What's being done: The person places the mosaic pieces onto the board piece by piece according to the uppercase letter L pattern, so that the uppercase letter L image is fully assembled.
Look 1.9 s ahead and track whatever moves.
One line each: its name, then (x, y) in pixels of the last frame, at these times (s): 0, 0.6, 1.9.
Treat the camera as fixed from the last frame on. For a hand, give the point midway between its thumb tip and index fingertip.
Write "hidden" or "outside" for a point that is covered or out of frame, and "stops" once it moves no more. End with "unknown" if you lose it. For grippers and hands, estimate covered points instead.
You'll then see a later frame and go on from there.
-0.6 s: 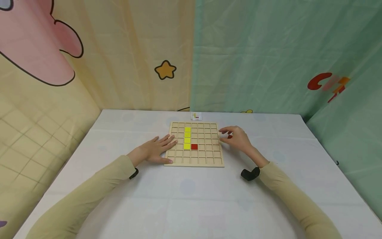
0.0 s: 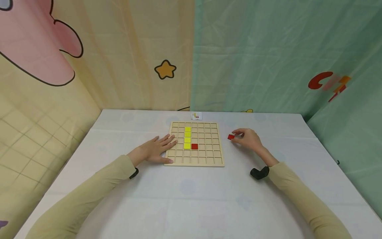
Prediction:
red square mosaic tile: (231, 137) (231, 137) (210, 140)
right hand: (232, 137) (232, 139) (211, 141)

